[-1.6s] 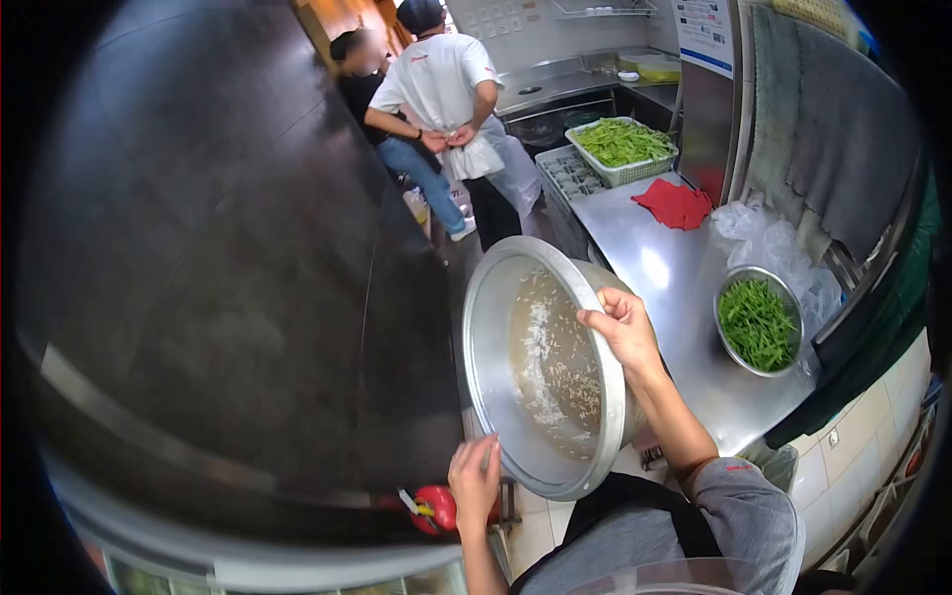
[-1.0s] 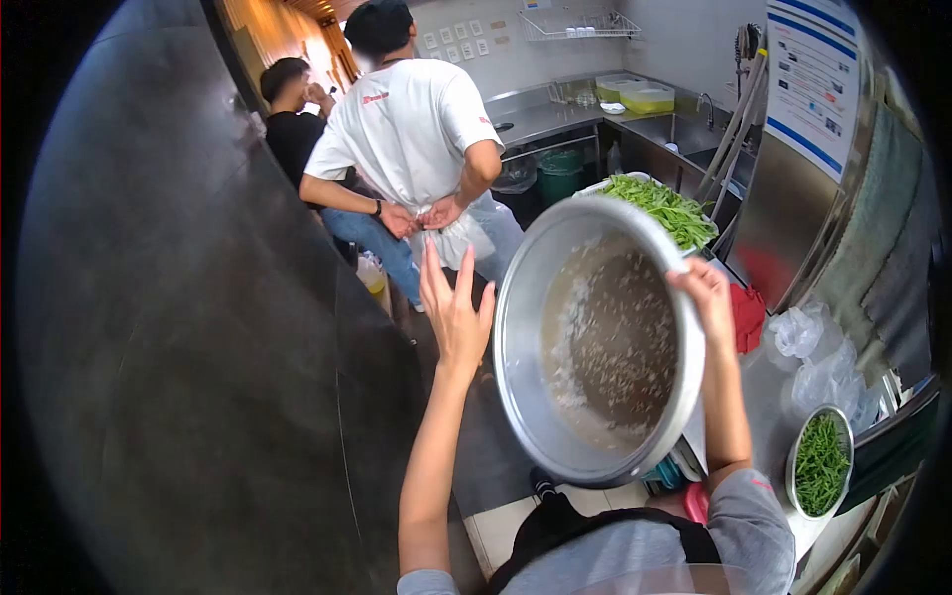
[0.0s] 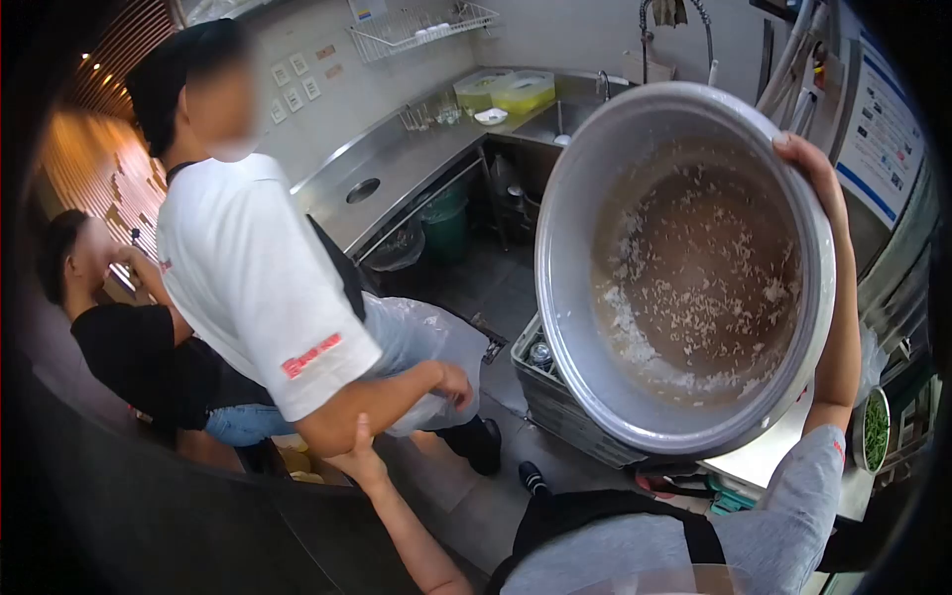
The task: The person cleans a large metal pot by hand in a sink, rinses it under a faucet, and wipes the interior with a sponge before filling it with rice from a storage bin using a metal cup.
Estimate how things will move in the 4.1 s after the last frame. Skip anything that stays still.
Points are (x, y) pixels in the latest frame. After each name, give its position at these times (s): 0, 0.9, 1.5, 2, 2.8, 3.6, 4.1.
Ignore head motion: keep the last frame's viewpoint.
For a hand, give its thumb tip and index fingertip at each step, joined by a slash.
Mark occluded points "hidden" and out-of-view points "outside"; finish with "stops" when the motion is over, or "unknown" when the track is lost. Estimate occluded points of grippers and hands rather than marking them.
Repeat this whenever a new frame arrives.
large metal pot: (684, 271) (655, 317) (699, 260) (657, 305) (630, 293) (659, 255) (674, 261)
left hand: (361, 414)/(312, 411) (530, 436)/(486, 410) (580, 262)/(575, 248) (602, 343)/(587, 320) (573, 341)/(546, 335) (629, 284)/(603, 266) (655, 298)/(620, 281)
right hand: (787, 136)/(774, 150) (762, 227)/(750, 233) (787, 256)/(779, 262) (716, 301)/(712, 305) (538, 330)/(540, 319) (666, 359)/(656, 353) (655, 325)/(651, 327)

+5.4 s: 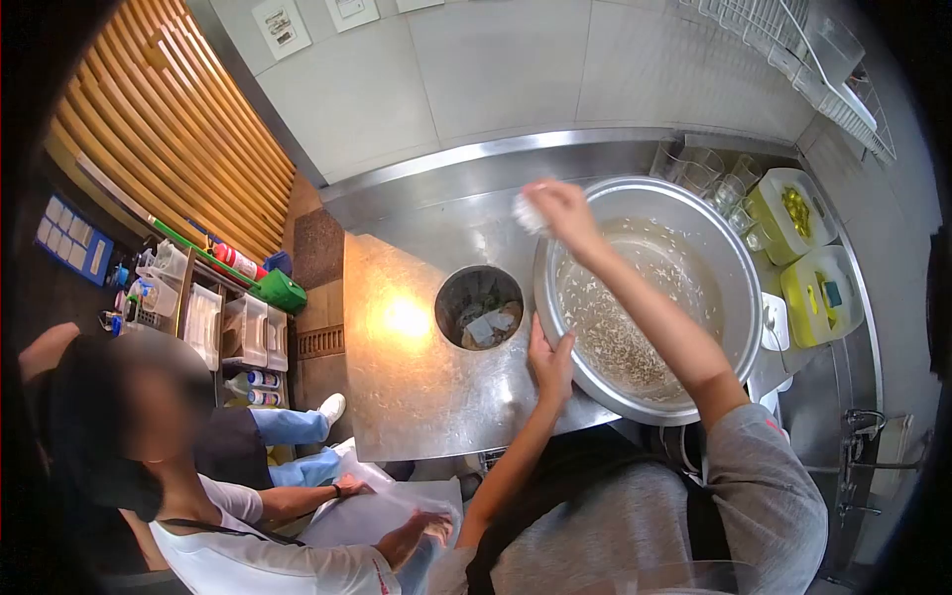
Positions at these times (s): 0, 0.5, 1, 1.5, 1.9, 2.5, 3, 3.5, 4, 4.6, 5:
large metal pot: (649, 300) (662, 300) (761, 344) (843, 411) (871, 441) (858, 451) (863, 448) stops
small curved faucet with lever: (863, 424) (863, 424) (863, 424) (863, 424) (886, 434) (882, 421) stops
left hand: (573, 332)/(548, 304) (569, 329)/(555, 315) (732, 314)/(721, 302) unknown
right hand: (529, 190)/(527, 205) (461, 231)/(461, 237) (863, 370)/(856, 369) unknown

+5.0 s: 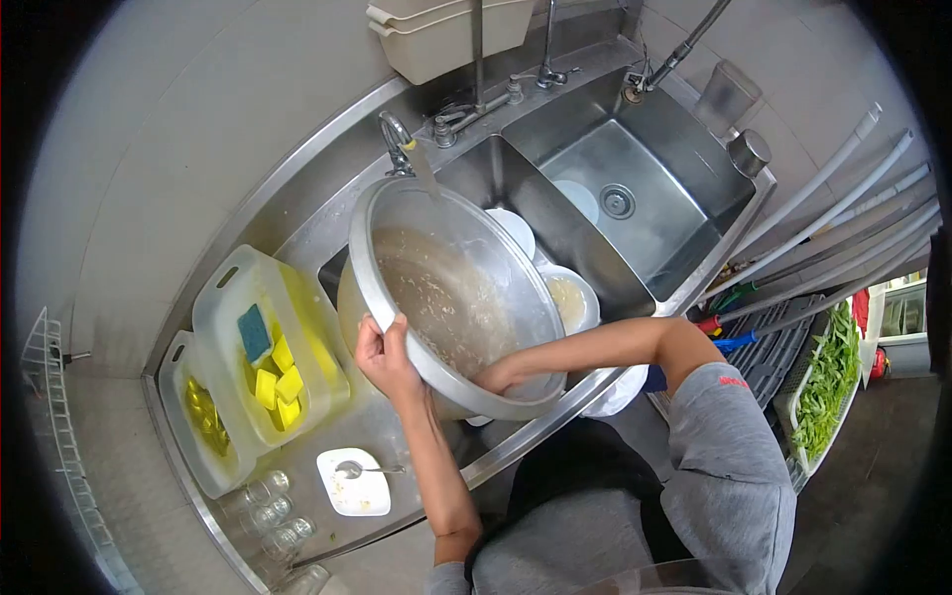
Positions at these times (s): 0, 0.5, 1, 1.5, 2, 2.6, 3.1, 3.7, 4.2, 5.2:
large metal pot: (454, 297) (445, 292) (445, 313) (454, 321) (431, 336) (511, 377) (522, 377) (524, 352) (497, 381) (429, 448)
small white square dish: (353, 482) (353, 482) (353, 482) (353, 482) (353, 482) (353, 482) (353, 482) (352, 481) (324, 501) hidden
metal spoon: (360, 470) (360, 470) (360, 470) (360, 470) (360, 470) (360, 470) (360, 470) (356, 470) (331, 491) hidden
left hand: (400, 320)/(396, 338) (396, 326)/(398, 345) (381, 343)/(383, 360) (403, 334)/(405, 357) (298, 557)/(304, 553) (415, 568)/(427, 548) (452, 564)/(465, 547) (382, 503)/(375, 499) (344, 523)/(338, 517) (381, 584)/(359, 561)
right hand: (475, 380)/(469, 380) (549, 360)/(544, 345) (432, 187)/(425, 192) (429, 169)/(403, 162) (535, 259)/(522, 269) (631, 313)/(600, 290) (629, 320)/(602, 289) (625, 326)/(592, 297) (590, 348)/(558, 325) (541, 416)/(528, 392)

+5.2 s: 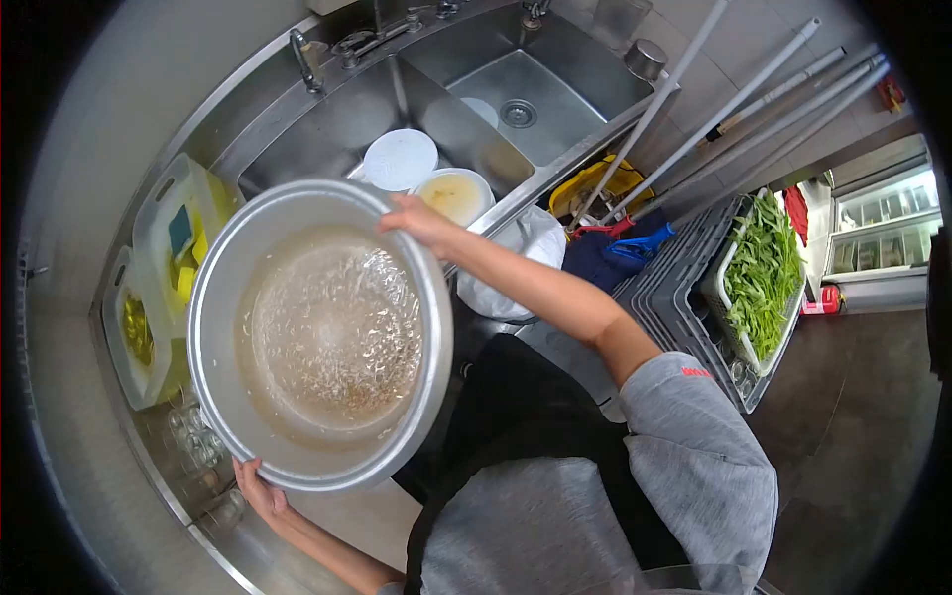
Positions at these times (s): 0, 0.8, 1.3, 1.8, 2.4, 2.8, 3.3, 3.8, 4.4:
large metal pot: (320, 333) (285, 355) stops
small white cap: hidden hidden hidden outside outside outside outside (360, 84) hidden
left hand: (256, 462)/(239, 438) (295, 322)/(250, 281) (337, 13)/(334, 6) outside outside outside outside (359, 71)/(353, 73) (293, 320)/(251, 309)
right hand: (378, 227)/(372, 213) (528, 153)/(526, 153) (489, 126)/(495, 108) (486, 132)/(491, 110) (487, 143)/(491, 139) (488, 149)/(494, 135) (488, 126)/(490, 111) (484, 129)/(486, 110) (282, 228)/(263, 230)

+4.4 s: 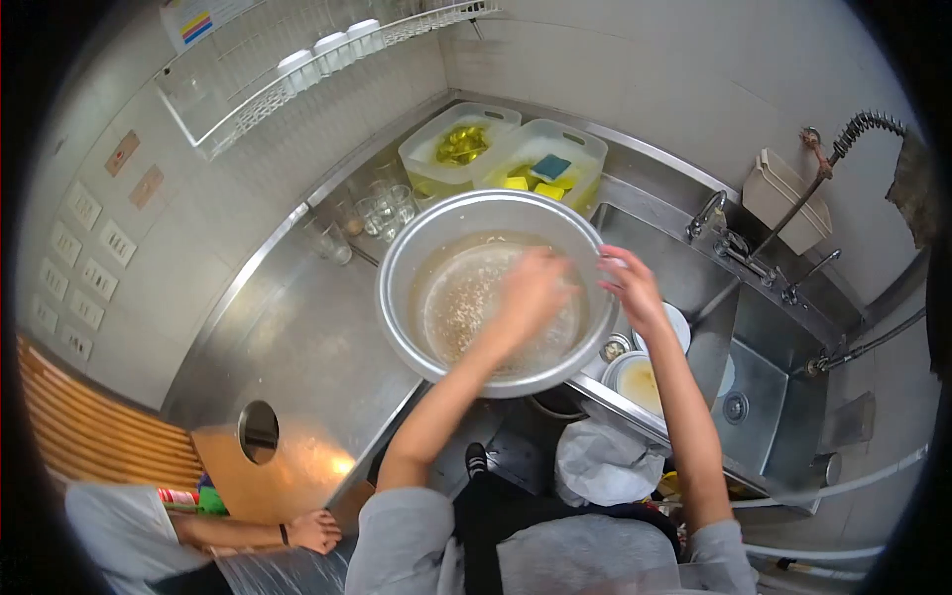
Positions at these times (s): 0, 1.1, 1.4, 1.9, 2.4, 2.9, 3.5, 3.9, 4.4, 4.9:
large metal pot: (497, 292) (500, 295) (499, 295) (486, 276) (506, 295) (500, 300) (500, 300) (501, 299) (510, 293) (474, 270)
left hand: (565, 295)/(564, 263) (389, 292)/(375, 264) (391, 292)/(376, 264) (397, 288)/(377, 265) (399, 294)/(383, 270) (393, 292)/(382, 267) (393, 292)/(382, 267) (393, 292)/(381, 267) (400, 292)/(382, 270) (398, 289)/(385, 262)
right hand: (613, 268)/(605, 254) (533, 251)/(533, 249) (501, 207)/(493, 216) (440, 307)/(441, 308) (445, 295)/(441, 278) (442, 321)/(436, 297) (475, 300)/(468, 277) (509, 251)/(520, 242) (430, 229)/(420, 238) (425, 263)/(429, 264)

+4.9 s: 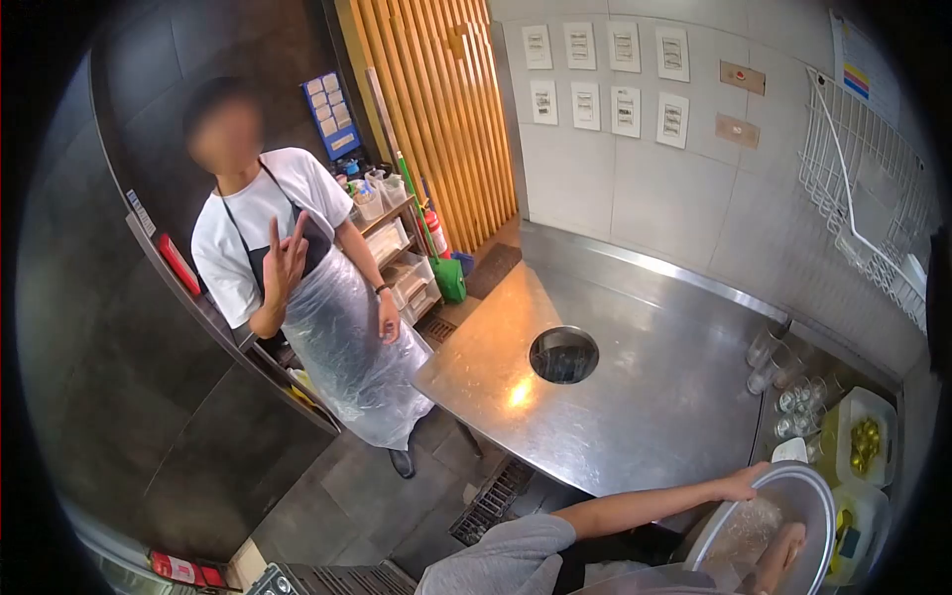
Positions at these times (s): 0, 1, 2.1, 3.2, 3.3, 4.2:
large metal pot: (763, 538) (753, 552) (754, 559) (726, 581) (725, 581) (743, 569)
left hand: (750, 496)/(771, 466) (752, 499)/(773, 466) (751, 499)/(766, 462) (746, 506)/(759, 492) stops
right hand: (768, 493)/(766, 495) (741, 546)/(751, 536) (703, 582)/(700, 576) (710, 580)/(711, 579) (708, 587)/(707, 586) (749, 592)/(765, 585)

